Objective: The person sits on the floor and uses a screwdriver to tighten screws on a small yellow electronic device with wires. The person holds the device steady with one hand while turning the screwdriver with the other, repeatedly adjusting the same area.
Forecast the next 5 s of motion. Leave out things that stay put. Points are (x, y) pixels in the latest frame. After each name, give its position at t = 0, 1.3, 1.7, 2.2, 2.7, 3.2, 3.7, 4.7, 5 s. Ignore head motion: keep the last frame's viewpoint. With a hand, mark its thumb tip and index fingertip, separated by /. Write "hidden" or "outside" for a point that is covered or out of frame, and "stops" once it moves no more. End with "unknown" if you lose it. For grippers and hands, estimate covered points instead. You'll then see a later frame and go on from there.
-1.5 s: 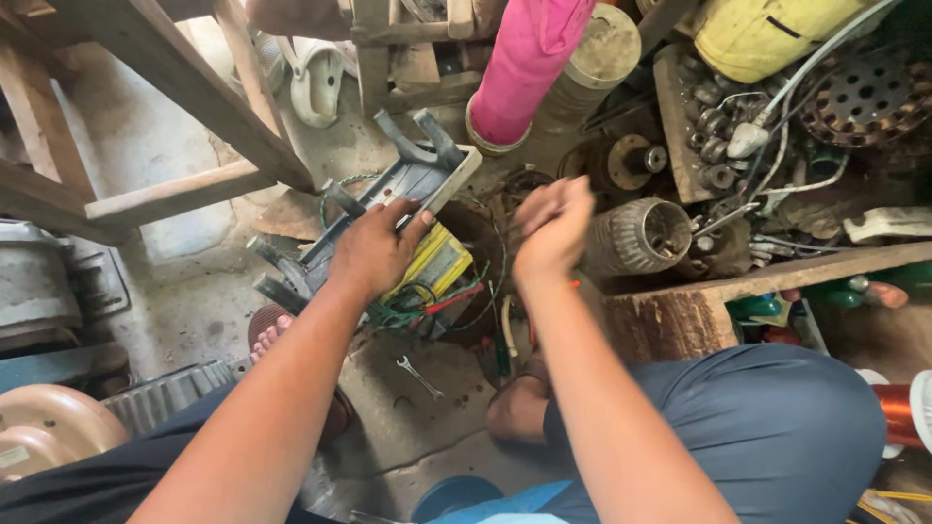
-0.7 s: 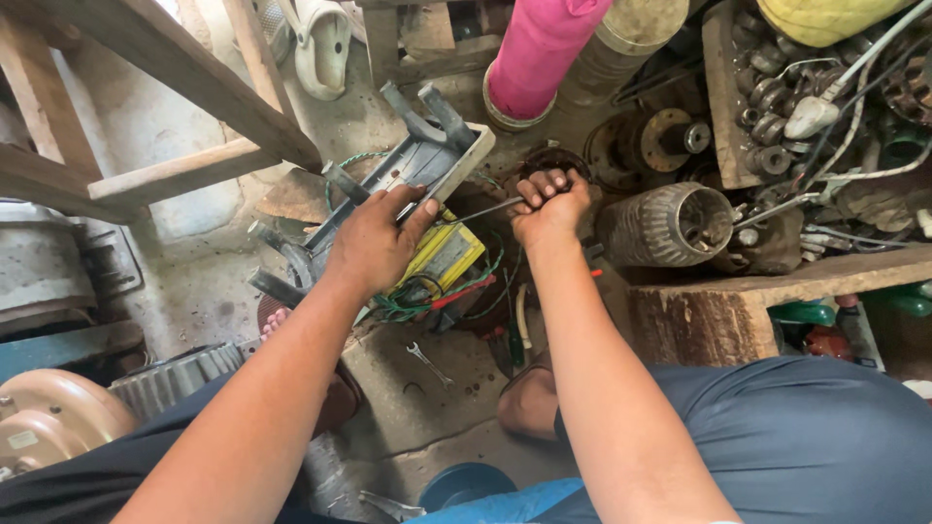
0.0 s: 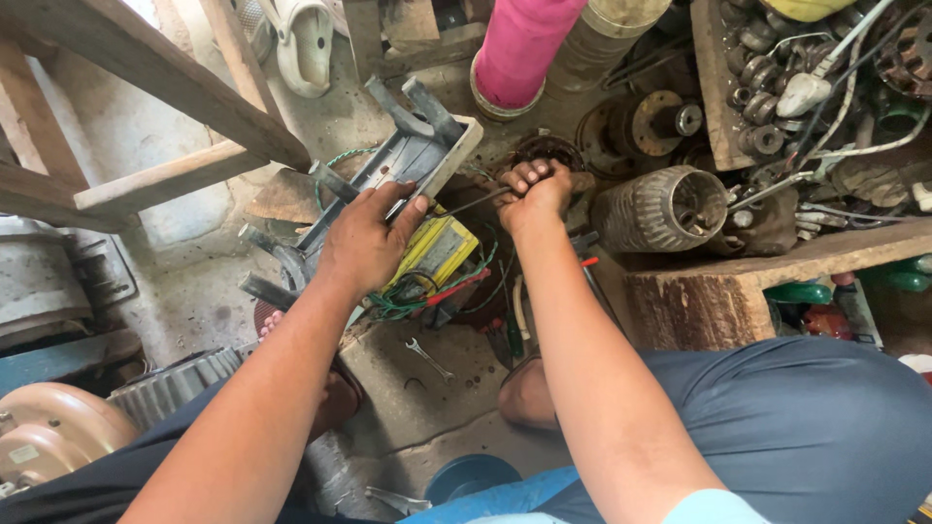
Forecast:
long metal ring spanner: (492, 195) (426, 270) (418, 272) (512, 207) (501, 207) (503, 200) (477, 220) (418, 265) (419, 270)
right hand: (551, 154)/(544, 172) (389, 344)/(399, 322) (391, 359)/(382, 344) (604, 160)/(580, 186) (579, 166)/(565, 193) (578, 157)/(565, 190) (423, 290)/(411, 274) (426, 290)/(409, 270) (429, 290)/(422, 278)

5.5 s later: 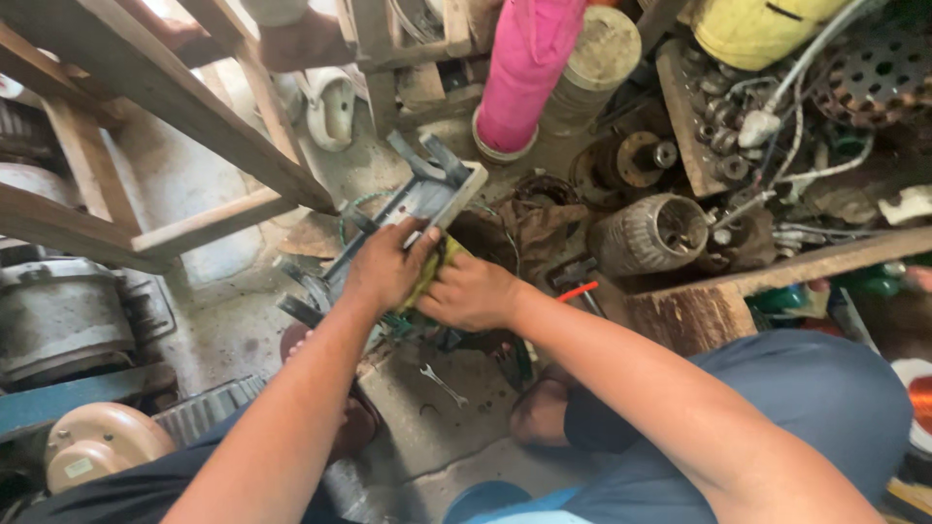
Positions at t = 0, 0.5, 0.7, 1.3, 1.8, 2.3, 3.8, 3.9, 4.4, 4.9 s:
long metal ring spanner: (434, 277) (523, 241) (521, 241) (497, 237) (499, 232) (502, 234) (533, 223) (528, 226) (506, 238) (500, 238)
right hand: (438, 310)/(435, 300) (532, 229)/(511, 240) (530, 230)/(509, 240) (515, 222)/(494, 234) (514, 215)/(493, 227) (535, 207)/(508, 224) (616, 189)/(572, 202) (613, 192)/(571, 205) (574, 213)/(547, 225) (563, 213)/(541, 224)

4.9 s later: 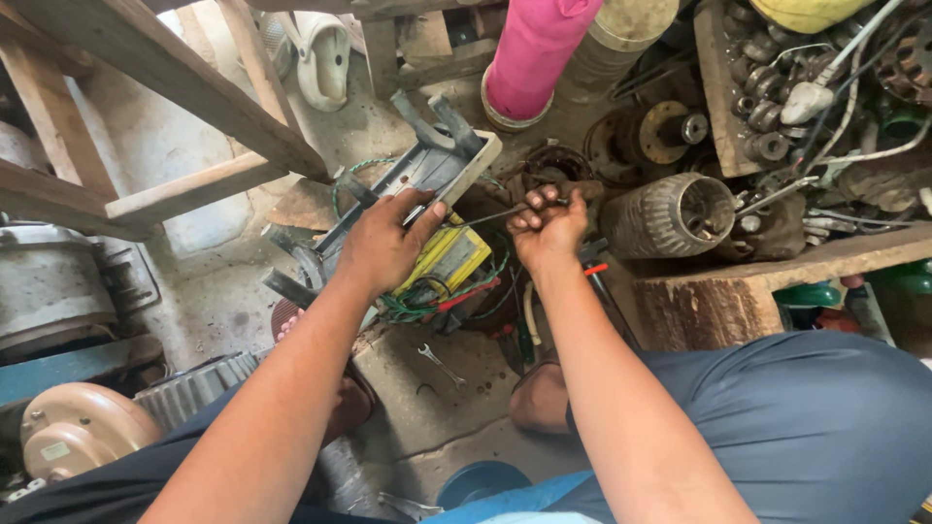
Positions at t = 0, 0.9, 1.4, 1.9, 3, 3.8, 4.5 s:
long metal ring spanner: (507, 213) (381, 302) (421, 266) (472, 266) (513, 215) (528, 229) (505, 216)
right hand: (576, 188)/(552, 199) (370, 363)/(355, 346) (423, 305)/(403, 293) (478, 266)/(467, 258) (530, 204)/(506, 220) (539, 209)/(532, 195) (555, 199)/(538, 203)

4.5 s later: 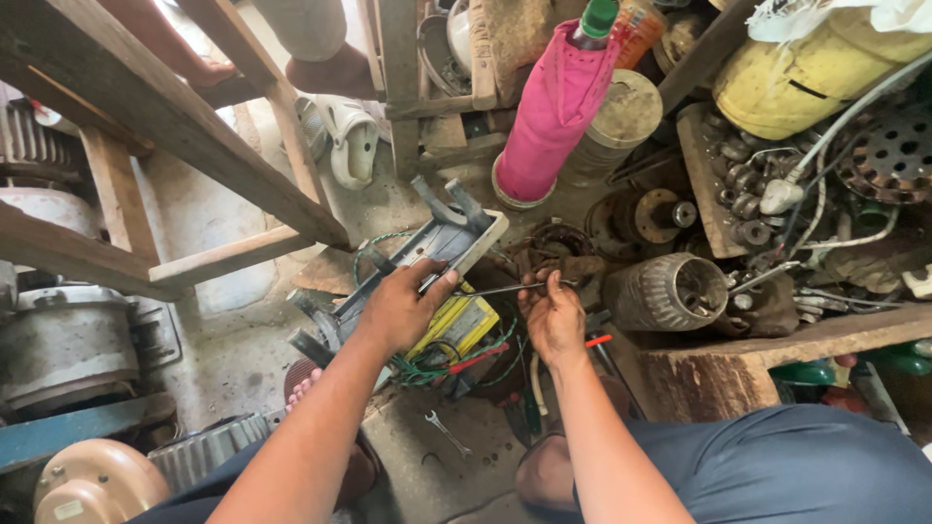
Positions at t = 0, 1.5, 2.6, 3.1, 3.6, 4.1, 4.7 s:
long metal ring spanner: (513, 288) (526, 290) (511, 277) (506, 278) (511, 283) (427, 331) hidden
right hand: (559, 274)/(544, 277) (595, 266)/(564, 275) (571, 248)/(548, 259) (564, 252)/(543, 264) (553, 264)/(529, 277) (415, 383)/(409, 364) (436, 340)/(430, 330)

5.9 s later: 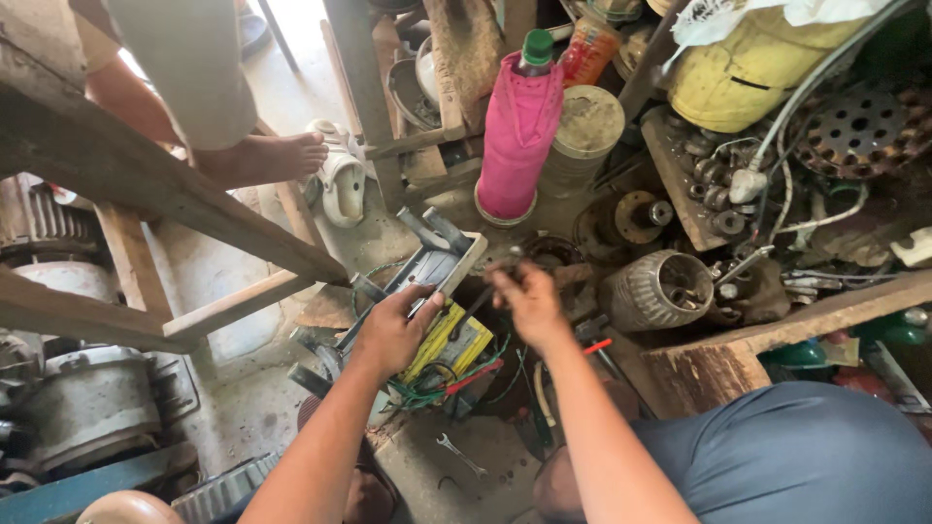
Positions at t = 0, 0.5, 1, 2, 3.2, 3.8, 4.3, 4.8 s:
long metal ring spanner: (485, 294) (503, 317) (509, 304) (504, 302) (518, 311) (514, 298) (517, 301) (427, 361)
right hand: (497, 279)/(495, 272) (515, 288)/(504, 308) (545, 281)/(532, 292) (535, 279)/(523, 291) (562, 290)/(533, 306) (564, 271)/(540, 290) (562, 278)/(538, 295) (424, 410)/(416, 396)

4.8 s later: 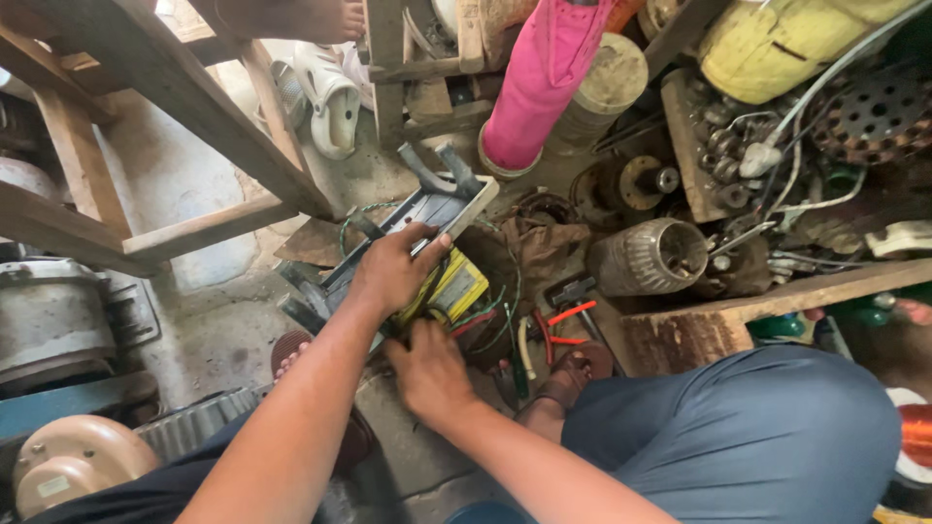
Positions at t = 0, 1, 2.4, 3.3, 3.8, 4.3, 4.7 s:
long metal ring spanner: (417, 306) (521, 253) (503, 254) (395, 353) (512, 267) (512, 258) (509, 257)
right hand: (410, 353)/(403, 339) (562, 220)/(544, 249) (543, 230)/(537, 247) (368, 421)/(356, 396) (572, 246)/(542, 260) (570, 237)/(548, 251) (558, 237)/(540, 251)

